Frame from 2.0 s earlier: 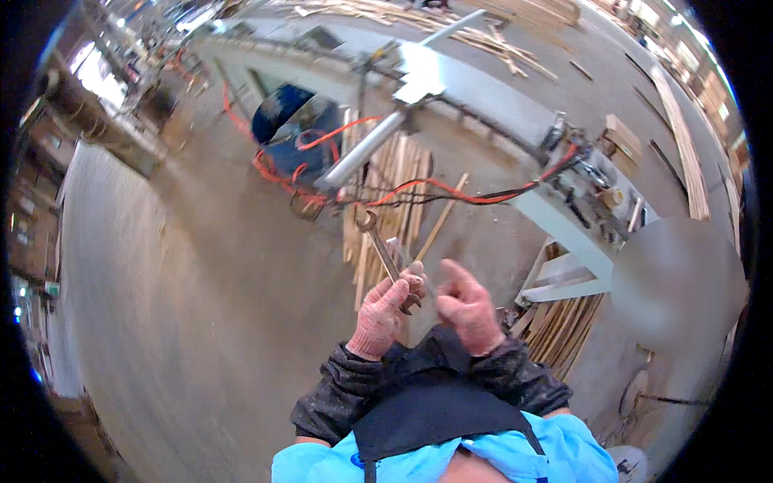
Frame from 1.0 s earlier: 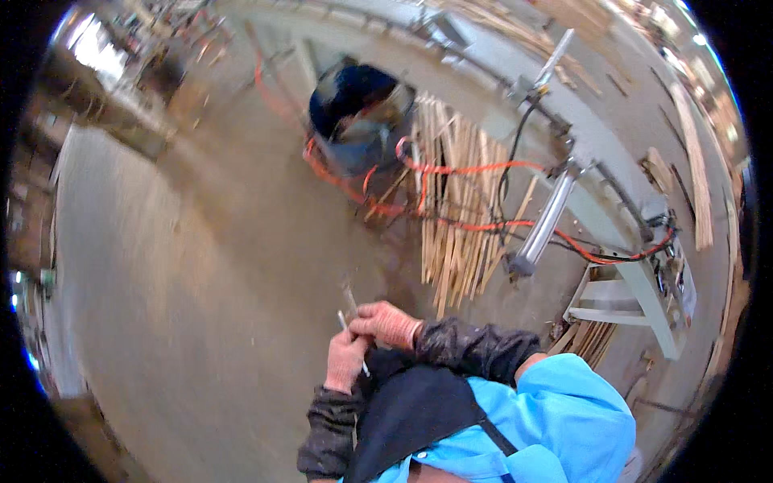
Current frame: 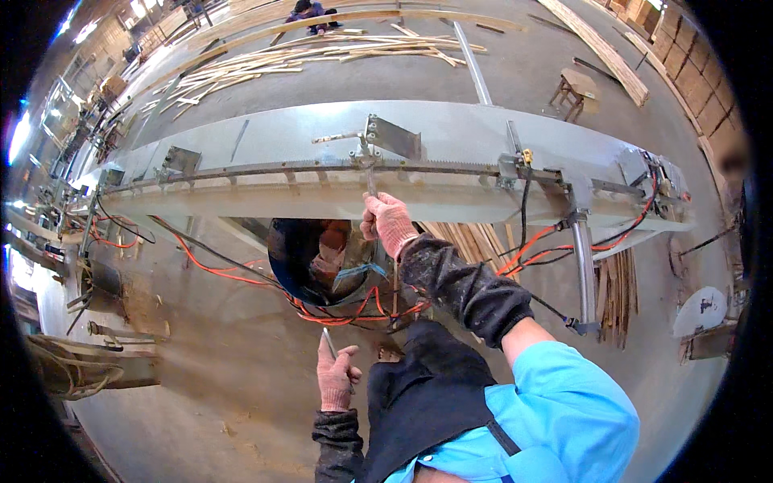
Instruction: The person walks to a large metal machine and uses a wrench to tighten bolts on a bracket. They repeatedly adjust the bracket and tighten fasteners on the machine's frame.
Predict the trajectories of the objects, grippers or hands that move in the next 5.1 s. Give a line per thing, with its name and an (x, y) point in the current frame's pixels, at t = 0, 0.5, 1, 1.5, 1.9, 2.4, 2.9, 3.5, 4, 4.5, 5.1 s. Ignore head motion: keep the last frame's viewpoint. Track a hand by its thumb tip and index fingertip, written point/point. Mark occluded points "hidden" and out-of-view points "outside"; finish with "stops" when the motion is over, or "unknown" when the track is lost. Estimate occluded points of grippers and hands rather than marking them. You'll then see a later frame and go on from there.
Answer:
open-ended steel wrench: (372, 191) (365, 181) (384, 197) (376, 250) (379, 189) (351, 186) (342, 179) (363, 186) (363, 184) (373, 186) (453, 136)
large silver hex key: (330, 344) (344, 320) (339, 220) (349, 231) (294, 156) (342, 145) (349, 140) (351, 141) (359, 136) (357, 135) (315, 123)
left hand: (347, 356)/(326, 335) (360, 324)/(345, 312) (356, 233)/(361, 228) (357, 248)/(360, 248) (308, 165)/(308, 156) (341, 148)/(339, 141) (353, 146)/(343, 150) (355, 145)/(346, 149) (360, 142)/(349, 147) (360, 142)/(346, 147) (324, 129)/(324, 128)
right hand: (369, 197)/(370, 209) (361, 188)/(359, 196) (371, 207)/(368, 202) (391, 249)/(387, 251) (379, 204)/(379, 216) (341, 191)/(333, 203) (329, 180)/(320, 190) (354, 194)/(351, 202) (355, 191)/(355, 201) (370, 191)/(368, 198) (453, 145)/(458, 147)

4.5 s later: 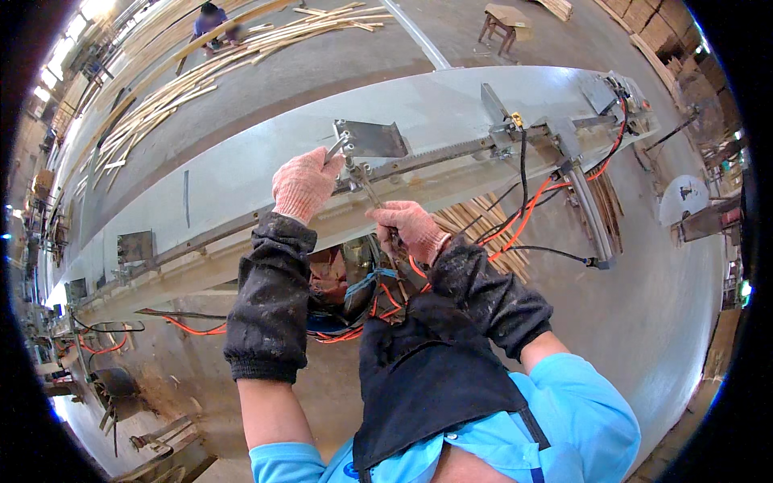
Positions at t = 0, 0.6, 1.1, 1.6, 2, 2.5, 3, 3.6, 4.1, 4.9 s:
open-ended steel wrench: (376, 205) (430, 115) (427, 130) (427, 129) (431, 129) stops
large silver hex key: (332, 151) (279, 153) (314, 167) (266, 162) (287, 170) (321, 179) (320, 171) (316, 171) (302, 167) (327, 196)
thin dull hex key: (317, 167) (317, 167) (326, 165) (314, 176) (305, 184) hidden hidden hidden hidden (282, 193)
left hand: (341, 158)/(322, 168) (294, 158)/(290, 156) (318, 178)/(310, 172) (270, 169)/(262, 173) (291, 182)/(286, 175) (330, 187)/(320, 184) (326, 174)/(313, 173) (325, 170)/(297, 192) (309, 172)/(286, 187) (346, 205)/(349, 217)
right hand: (375, 212)/(374, 219) (434, 124)/(437, 124) (435, 131)/(436, 120) (436, 126)/(439, 114) (438, 127)/(441, 116) (434, 124)/(435, 113) (338, 172)/(331, 163) (340, 164)/(333, 159) (329, 158)/(318, 152) (328, 170)/(316, 161)

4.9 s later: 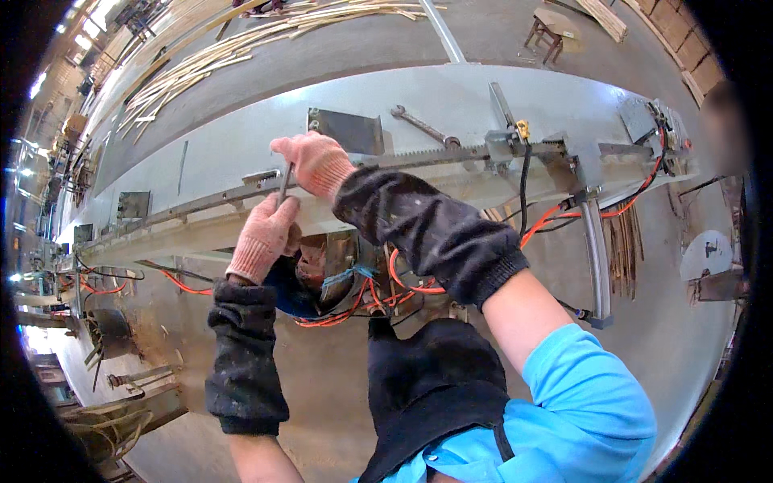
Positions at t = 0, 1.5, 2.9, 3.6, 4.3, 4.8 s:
large silver hex key: (284, 187) (287, 177) (269, 183) (252, 180) (262, 154) (277, 151)
left hand: (295, 201)/(302, 212) (294, 194)/(307, 210) (265, 200)/(261, 198) (259, 181)/(253, 167) (265, 162)/(259, 147) (272, 157)/(269, 153)
right hand: (293, 160)/(283, 149) (387, 162)/(385, 156) (384, 157)/(388, 158) (270, 185)/(265, 174) (263, 179)/(265, 170) (434, 125)/(442, 108)

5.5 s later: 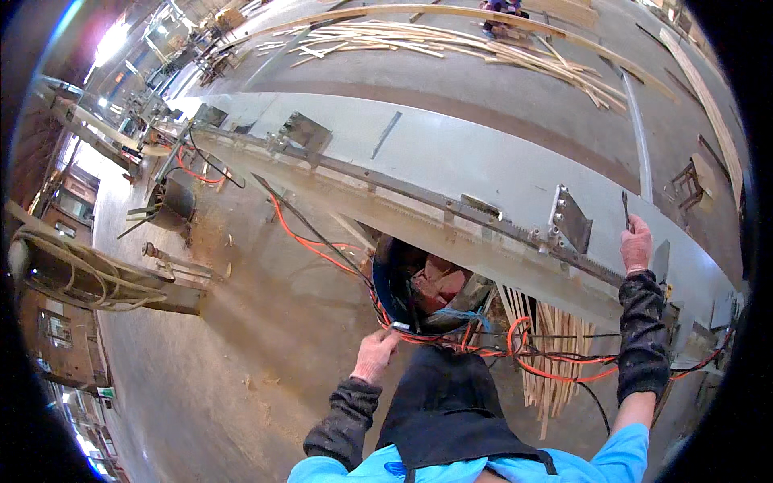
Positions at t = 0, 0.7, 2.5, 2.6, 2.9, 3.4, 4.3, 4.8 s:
open-ended steel wrench: (628, 220) (420, 368) (226, 187) (224, 184) stops
large silver hex key: (390, 331) (328, 369) (191, 127) stops
left hand: (399, 332)/(396, 346) (331, 375)/(335, 377) (188, 129)/(191, 128) stops
right hand: (626, 233)/(627, 218) (425, 377)/(427, 378) (224, 194)/(228, 196) (221, 191)/(225, 193) (216, 183)/(219, 187) stops

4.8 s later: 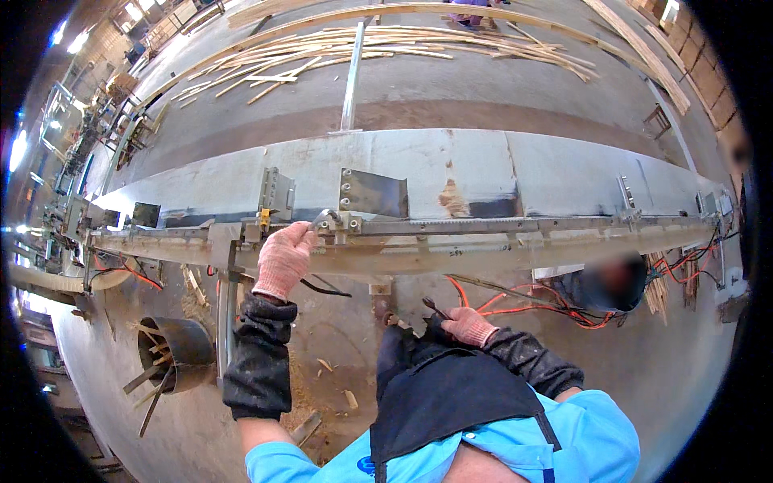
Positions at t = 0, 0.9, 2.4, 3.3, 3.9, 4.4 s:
open-ended steel wrench: (443, 315) (482, 195) (436, 187) (409, 198) (438, 196) (476, 192)
large silver hex key: (315, 222) (294, 218) (315, 238) (310, 235) (278, 254) (300, 246)
left hand: (313, 233)/(309, 228) (298, 220)/(278, 249) (320, 226)/(332, 240) (317, 232)/(329, 248) (283, 271)/(274, 271) (292, 240)/(284, 240)
right hand: (444, 324)/(445, 322) (489, 199)/(487, 196) (446, 201)/(441, 201) (432, 214)/(423, 207) (449, 206)/(450, 209) (478, 202)/(471, 195)

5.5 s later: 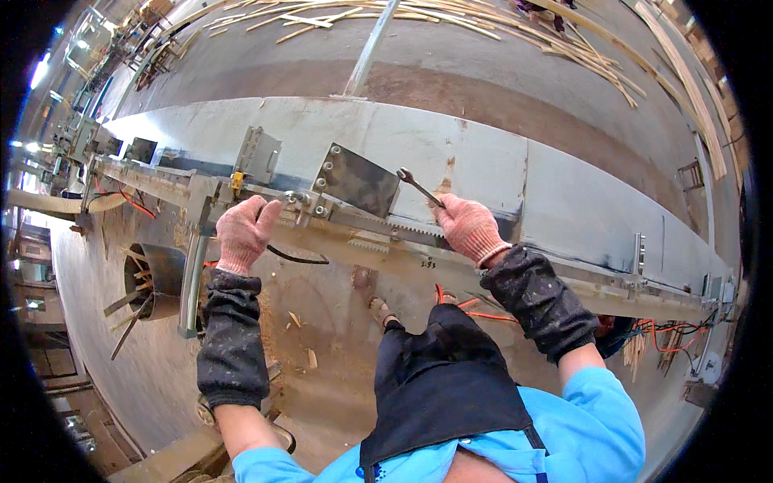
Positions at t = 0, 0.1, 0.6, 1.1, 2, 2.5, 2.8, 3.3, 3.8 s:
open-ended steel wrench: (431, 197) (427, 198) (424, 203) (421, 204) (423, 204) (424, 207) (336, 320) (191, 371) (153, 306)
large silver hex key: (277, 202) (278, 200) (283, 198) (277, 201) (250, 196) (287, 344) (302, 393) (216, 393) (185, 331)
left hand: (278, 202)/(264, 217) (281, 201)/(260, 219) (281, 200)/(263, 220) (278, 202)/(260, 224) (255, 199)/(241, 213) (300, 352)/(304, 355) (312, 395)/(322, 397) (224, 400)/(231, 400) (188, 342)/(194, 345)
right hand: (437, 211)/(440, 203) (434, 211)/(437, 202) (436, 218)/(437, 202) (431, 220)/(434, 205) (432, 216)/(437, 208) (434, 231)/(432, 209) (345, 336)/(339, 324) (198, 379)/(205, 383) (155, 316)/(161, 323)

